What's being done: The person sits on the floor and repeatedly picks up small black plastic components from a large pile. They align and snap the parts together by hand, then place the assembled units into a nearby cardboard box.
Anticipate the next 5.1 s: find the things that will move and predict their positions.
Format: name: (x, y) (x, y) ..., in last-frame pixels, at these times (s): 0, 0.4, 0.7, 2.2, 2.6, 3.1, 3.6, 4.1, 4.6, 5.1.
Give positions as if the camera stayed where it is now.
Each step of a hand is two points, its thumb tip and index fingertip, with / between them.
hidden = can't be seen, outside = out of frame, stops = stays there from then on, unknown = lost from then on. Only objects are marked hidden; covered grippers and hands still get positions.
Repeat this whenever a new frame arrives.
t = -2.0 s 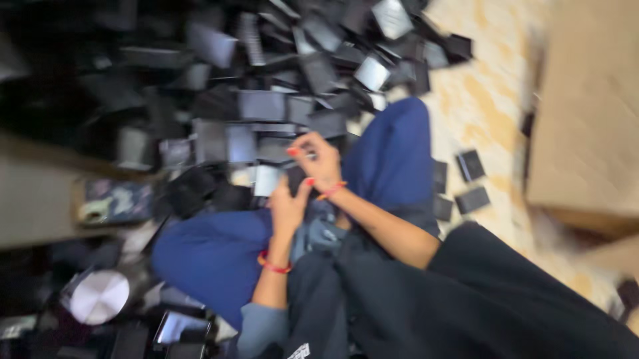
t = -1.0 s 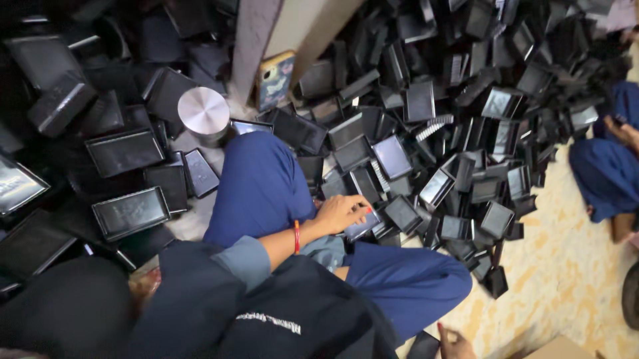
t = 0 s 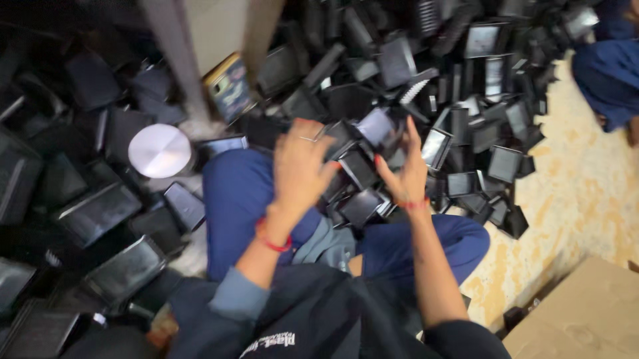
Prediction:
black plastic case: (395, 148) (405, 182) (364, 187) (382, 216) (406, 222) (453, 308) hidden hidden hidden hidden
left hand: (331, 167)/(322, 145) (280, 140)/(284, 100) (348, 186)/(358, 161) (372, 237)/(371, 207) (364, 232)/(369, 214) (299, 155)/(303, 147) (317, 165)/(322, 156) (330, 181)/(333, 174) (327, 171)/(329, 160) (328, 167)/(332, 157)
right hand: (376, 161)/(408, 124) (397, 186)/(411, 163) (379, 154)/(365, 145) (389, 196)/(386, 190) (437, 214)/(419, 210) (469, 278)/(469, 282) (386, 127)/(395, 121) (325, 205)/(340, 186) (347, 171)/(362, 137) (392, 147)/(390, 113)

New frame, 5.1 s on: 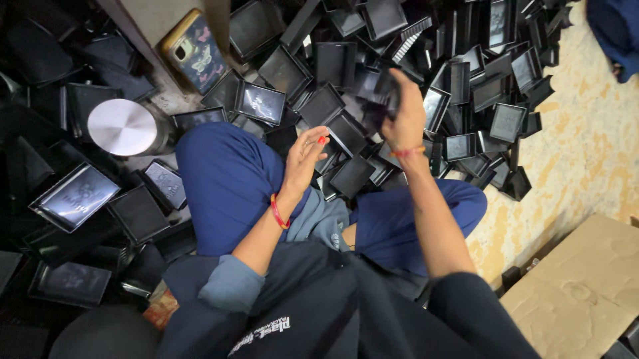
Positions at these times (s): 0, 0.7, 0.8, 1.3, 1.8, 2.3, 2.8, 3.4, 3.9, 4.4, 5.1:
black plastic case lid: (385, 95) (343, 142) (337, 148) (335, 160) (335, 160) (335, 160) (349, 173) (475, 271) hidden hidden hidden
ribbed black plastic case half: hidden (324, 141) (325, 140) (326, 153) (327, 155) (330, 153) (348, 173) (472, 272) hidden hidden hidden
left hand: (321, 139)/(325, 127) (323, 142)/(325, 130) (325, 146)/(325, 132) (323, 151)/(320, 136) (324, 155)/(321, 141) (326, 159)/(327, 144) (341, 183)/(339, 165) (342, 184)/(346, 169) (319, 153)/(323, 144) (323, 154)/(328, 147) (308, 146)/(312, 139)
right hand: (390, 114)/(387, 75) (347, 139)/(357, 116) (336, 148)/(350, 121) (344, 147)/(346, 127) (344, 148)/(342, 131) (346, 150)/(348, 135) (367, 150)/(373, 159) (501, 247)/(497, 266) (366, 146)/(378, 133) (371, 112)/(407, 80) (329, 151)/(331, 110)

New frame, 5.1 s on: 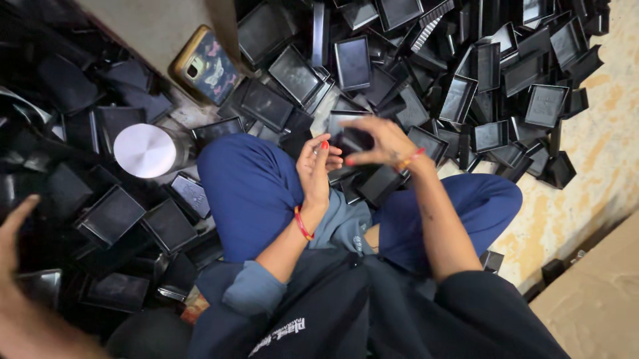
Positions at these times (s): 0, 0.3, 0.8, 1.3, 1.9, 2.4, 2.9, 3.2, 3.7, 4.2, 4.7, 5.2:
black plastic case lid: hidden (367, 55) (379, 112) (361, 157) (357, 151) (413, 210) (465, 319) hidden hidden hidden hidden hidden
ribbed black plastic case half: hidden hidden hidden (336, 155) (351, 151) (411, 211) (465, 319) hidden hidden hidden hidden hidden
black plastic case lid: hidden hidden hidden hidden hidden hidden hidden hidden (385, 99) (380, 161) (368, 175) (487, 192)
ribbed black plastic case half: hidden hidden hidden (350, 131) (350, 131) (350, 131) (350, 131) (354, 129) (359, 140) (350, 171) (364, 183) (484, 199)
left hand: (325, 145)/(329, 137) (326, 145)/(330, 137) (332, 145)/(338, 133) (322, 142)/(334, 128) (358, 171)/(348, 138) (399, 227)/(400, 204) (340, 137)/(347, 110) (351, 140)/(343, 116) (373, 152)/(361, 113) (343, 149)/(346, 137) (376, 186)/(364, 164) (366, 184)/(358, 155)
right hand: (347, 150)/(346, 107) (352, 73)/(377, 31) (362, 122)/(378, 85) (372, 144)/(364, 123) (354, 152)/(361, 134) (458, 197)/(449, 198) (510, 268)/(508, 278) (407, 141)/(408, 132) (376, 121)/(391, 103) (389, 153)/(385, 132) (378, 147)/(382, 148) (523, 168)/(522, 180)

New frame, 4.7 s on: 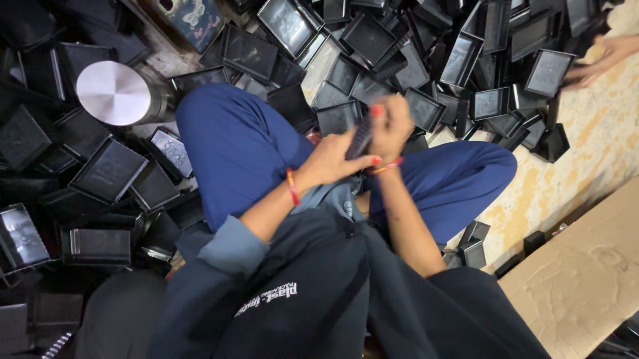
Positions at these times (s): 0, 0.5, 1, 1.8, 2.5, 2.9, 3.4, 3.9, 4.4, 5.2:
black plastic case lid: (363, 137) (483, 158) hidden hidden hidden hidden hidden hidden hidden hidden
ribbed black plastic case half: (359, 138) (481, 162) hidden hidden hidden hidden hidden hidden hidden hidden
black plastic case: hidden hidden (339, 147) (358, 107) (345, 125) (353, 124) (374, 165) (469, 253) hidden hidden
black plastic case lid: hidden hidden hidden hidden (425, 110) (425, 110) (425, 110) (425, 110) (409, 114) (369, 116)
black plastic case half: hidden hidden hidden hidden hidden hidden (373, 143) (373, 143) (373, 143) (334, 134)
left hand: (370, 148)/(359, 126) (360, 145)/(353, 115) (323, 126)/(327, 106) (360, 126)/(345, 97) (345, 128)/(335, 105) (360, 141)/(349, 108) (402, 187)/(396, 162) (350, 139)/(352, 127) (353, 143)/(353, 121) (319, 111)/(343, 106)
right hand: (376, 106)/(379, 108) (522, 133)/(519, 146) (474, 174)/(475, 180) (363, 115)/(369, 114) (360, 107)/(356, 88) (365, 113)/(360, 94) (424, 150)/(415, 154) (509, 204)/(503, 213) (394, 128)/(406, 96) (382, 115)/(386, 89)

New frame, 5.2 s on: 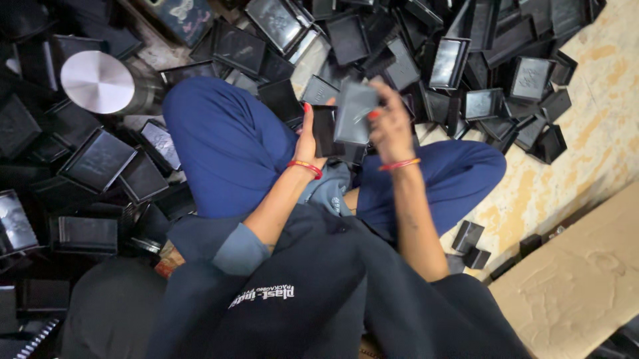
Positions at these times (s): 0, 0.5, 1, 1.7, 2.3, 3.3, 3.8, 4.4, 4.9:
black plastic case lid: (356, 113) (343, 135) (358, 154) (466, 240) hidden hidden hidden hidden hidden
black plastic case half: (323, 131) (330, 136) (355, 156) (466, 240) hidden hidden hidden hidden hidden
ribbed black plastic case: hidden hidden hidden (355, 131) (341, 124) (351, 123) (357, 122) (347, 191) (338, 173)
left hand: (308, 108)/(334, 104) (319, 110)/(337, 102) (365, 169)/(360, 130) (349, 137)/(336, 109) (341, 116)/(346, 102) (351, 180)/(358, 173) (359, 152)/(339, 100) (331, 205)/(341, 151) (338, 190)/(323, 140)
right hand: (368, 111)/(373, 86) (343, 127)/(346, 102) (371, 129)/(378, 133) (504, 200)/(512, 204) (355, 140)/(363, 99) (334, 140)/(330, 128) (358, 113)/(356, 108) (301, 70)/(291, 57) (373, 83)/(344, 71)

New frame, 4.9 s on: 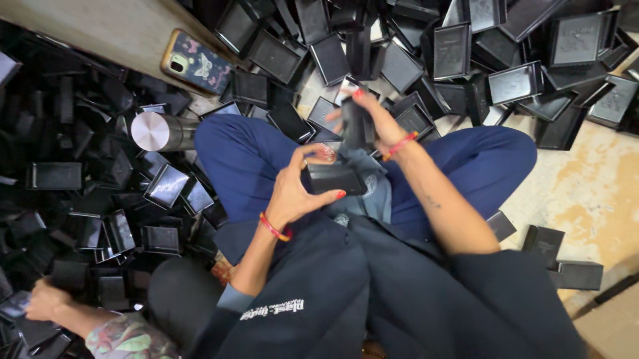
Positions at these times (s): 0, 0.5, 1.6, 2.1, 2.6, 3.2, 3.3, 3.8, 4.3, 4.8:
ribbed black plastic case: (334, 178) (330, 166) (350, 192) (343, 204) (321, 213) (326, 216) (320, 214) (314, 201) (320, 215) (325, 225)
ribbed black plastic case half: hidden (333, 115) (351, 94) (340, 163) (337, 176) (348, 184) (342, 184) (328, 162) (342, 177) (351, 185)
black plastic case lid: hidden hidden hidden hidden hidden hidden (289, 13) (345, 146) (367, 169) (358, 184)
left hand: (338, 195)/(319, 150) (315, 140)/(300, 116) (324, 172)/(345, 163) (337, 156)/(338, 143) (320, 175)/(347, 151) (330, 179)/(362, 161) (324, 183)/(357, 162) (323, 160)/(334, 157) (342, 177)/(346, 168) (345, 181)/(350, 173)
right hand: (355, 90)/(337, 85) (325, 145)/(315, 118) (344, 109)/(355, 100) (362, 131)/(353, 143) (274, 77)/(262, 48) (302, 33)/(316, 20) (287, 28)/(298, 0) (358, 149)/(353, 114) (369, 164)/(354, 132) (358, 179)/(345, 146)

